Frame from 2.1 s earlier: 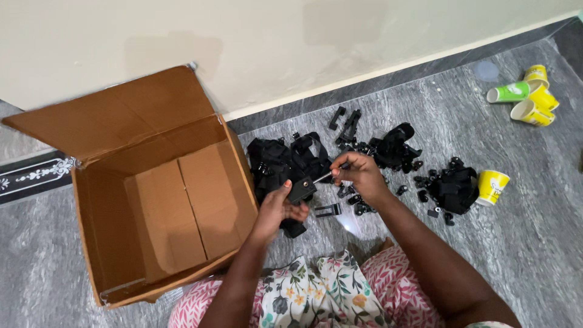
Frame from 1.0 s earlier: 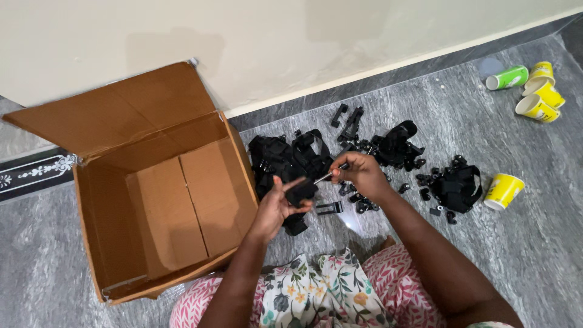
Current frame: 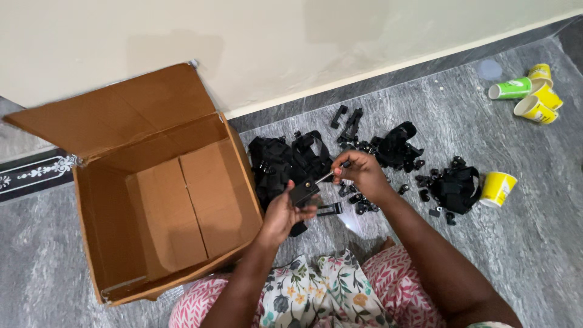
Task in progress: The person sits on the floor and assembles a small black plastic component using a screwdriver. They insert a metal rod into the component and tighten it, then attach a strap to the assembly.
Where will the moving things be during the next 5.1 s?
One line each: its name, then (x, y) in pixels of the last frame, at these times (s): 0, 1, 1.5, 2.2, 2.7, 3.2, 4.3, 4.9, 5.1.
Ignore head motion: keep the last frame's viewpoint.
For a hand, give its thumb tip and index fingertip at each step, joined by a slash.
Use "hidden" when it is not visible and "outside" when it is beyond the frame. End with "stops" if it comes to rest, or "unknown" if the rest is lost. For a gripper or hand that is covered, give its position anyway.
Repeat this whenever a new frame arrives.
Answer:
black plastic clamp body: (303, 191) (308, 186) (313, 185) (314, 191) (310, 192) (311, 191) stops
left hand: (287, 184)/(310, 191) (310, 202)/(301, 173) (315, 194)/(313, 186) (305, 198)/(306, 187) (297, 188)/(311, 203) (327, 215)/(300, 170) (299, 187)/(313, 185) (327, 207)/(312, 174) (316, 205)/(323, 183)
right hand: (335, 171)/(334, 168) (339, 159)/(336, 156) (338, 159)/(337, 153) (338, 158)/(338, 150) (336, 161)/(337, 147) (339, 157)/(342, 145) stops

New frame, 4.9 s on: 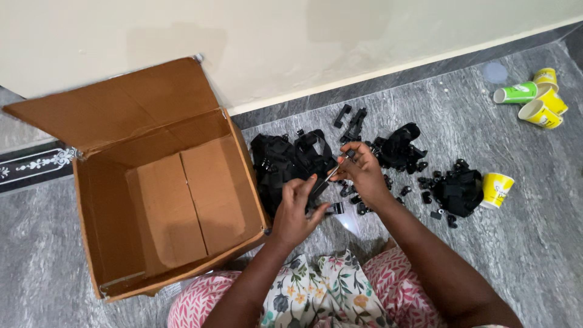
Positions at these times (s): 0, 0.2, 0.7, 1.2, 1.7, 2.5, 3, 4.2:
black plastic clamp body: (317, 190) (318, 190) (319, 193) (322, 189) (319, 195) (320, 201) (313, 199) (303, 196)
left hand: (330, 206)/(315, 172) (318, 204)/(326, 182) (304, 191)/(324, 196) (325, 208)/(331, 187) (302, 184)/(326, 194) (304, 188)/(322, 185) (323, 203)/(319, 182) (310, 200)/(310, 195)
right hand: (341, 157)/(342, 150) (341, 155)/(344, 148) (345, 155)/(344, 146) (345, 154)/(345, 145) (341, 156)/(339, 147) (342, 159)/(337, 146) (337, 160)/(340, 147) (353, 155)/(340, 161)

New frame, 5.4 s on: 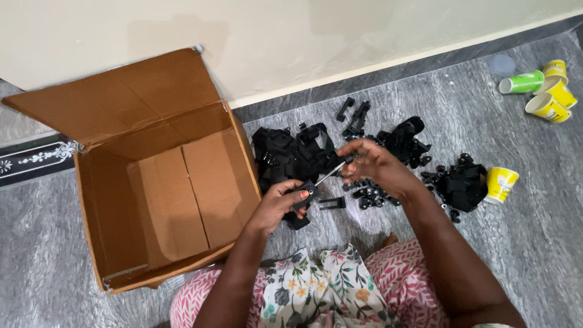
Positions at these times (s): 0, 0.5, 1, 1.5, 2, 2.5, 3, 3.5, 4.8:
black plastic clamp body: (305, 193) (306, 193) (305, 193) (305, 192) (302, 183) (306, 186) (292, 185) (297, 186) (309, 193)
screwdriver with black handle: (336, 169) (338, 171) (339, 170) (338, 168) (363, 176) hidden hidden hidden hidden
black two-pronged clamp slider: (332, 203) (332, 203) (332, 203) (332, 203) (332, 203) (328, 205) (344, 185) (333, 182) (327, 189)
left hand: (305, 192)/(310, 190) (308, 194)/(311, 190) (306, 194)/(309, 192) (306, 193)/(309, 192) (299, 183)/(304, 175) (309, 192)/(309, 175) (299, 196)/(286, 161) (303, 197)/(291, 163) (319, 206)/(308, 170)
right hand: (348, 166)/(345, 154) (350, 165)/(347, 164) (349, 169)/(345, 165) (348, 157)/(344, 163) (350, 153)/(346, 152) (345, 217)/(340, 196) (358, 188)/(356, 166) (348, 188)/(349, 171) (332, 201)/(332, 181)

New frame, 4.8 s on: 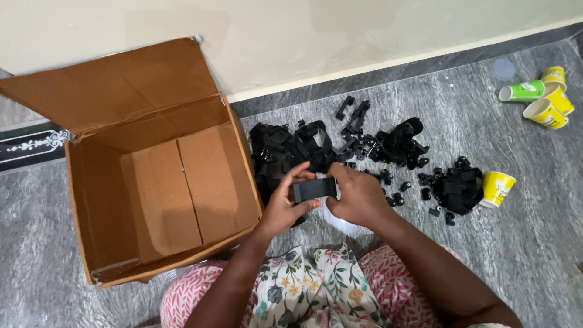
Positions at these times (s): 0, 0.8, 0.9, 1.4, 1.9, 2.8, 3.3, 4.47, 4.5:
black plastic clamp body: (308, 190) (286, 189) (287, 189) (288, 191) (284, 189) (280, 182) (264, 175) (280, 194) (279, 193)
screwdriver with black handle: hidden (365, 198) (367, 202) (344, 201) (338, 195) (341, 171) (353, 165) (328, 185) (326, 185)
black two-pronged clamp slider: (329, 187) (305, 191) (306, 194) (308, 198) (306, 192) (307, 179) (318, 170) (295, 190) (291, 187)
left hand: (317, 204)/(307, 166) (293, 195)/(301, 164) (295, 197)/(304, 166) (296, 199)/(306, 167) (296, 194)/(297, 164) (296, 187)/(278, 157) (268, 181)/(261, 167) (305, 201)/(300, 177) (302, 197)/(299, 174)
right hand: (331, 199)/(332, 178) (383, 188)/(375, 178) (380, 197)/(377, 186) (348, 210)/(358, 196) (336, 203)/(345, 199) (339, 174)/(339, 170) (354, 164)/(354, 162) (335, 172)/(323, 177) (334, 179)/(324, 174)

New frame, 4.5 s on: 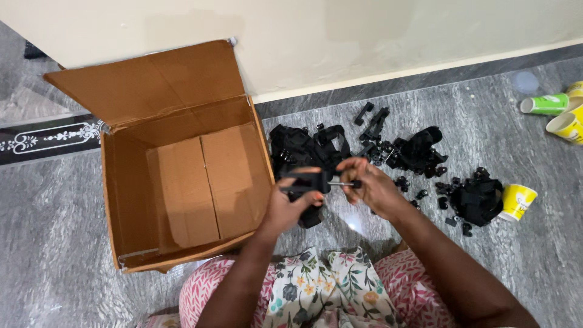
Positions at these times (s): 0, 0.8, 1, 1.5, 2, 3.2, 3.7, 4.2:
screwdriver with black handle: (345, 184) (337, 179) (332, 177) (337, 178) (334, 175) (332, 173) (339, 179) (332, 177)
black two-pronged clamp slider: (313, 181) (295, 173) (289, 168) (297, 171) (291, 167) (289, 170) (298, 177) (291, 173)
left hand: (322, 194)/(319, 171) (307, 184)/(307, 164) (297, 178)/(301, 162) (307, 182)/(308, 164) (297, 175)/(302, 160) (298, 178)/(301, 161) (311, 187)/(310, 167) (302, 181)/(303, 164)
right hand: (353, 178)/(343, 173) (359, 168)/(353, 194) (352, 182)/(350, 183) (352, 172)/(351, 190) (346, 181)/(346, 174) (348, 179)/(346, 167) (354, 165)/(357, 193) (345, 173)/(344, 187)

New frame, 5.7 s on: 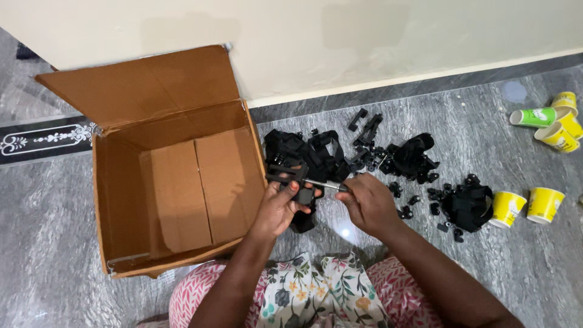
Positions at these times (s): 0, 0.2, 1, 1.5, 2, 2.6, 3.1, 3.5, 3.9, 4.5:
black plastic clamp body: (304, 195) (296, 188) (302, 190) (299, 189) (306, 191) (294, 186) (303, 192) (301, 192) (297, 186) (305, 191)
black two-pronged clamp slider: (290, 174) (295, 179) (291, 175) (299, 183) (291, 177) (293, 181) (290, 176) (289, 173) (297, 179) (291, 175)
left hand: (293, 183)/(300, 173) (305, 191)/(308, 174) (296, 186)/(302, 167) (311, 194)/(312, 174) (299, 186)/(302, 168) (306, 194)/(305, 173) (297, 186)/(300, 169) (292, 178)/(300, 170) (307, 187)/(307, 171) (302, 183)/(304, 167)
right hand: (341, 195)/(346, 190) (346, 179)/(348, 206) (342, 184)/(341, 184) (350, 176)/(347, 202) (348, 178)/(345, 187) (342, 177)/(340, 196) (343, 176)/(339, 186) (337, 188)/(339, 177) (339, 173)/(334, 184) (345, 177)/(339, 179)

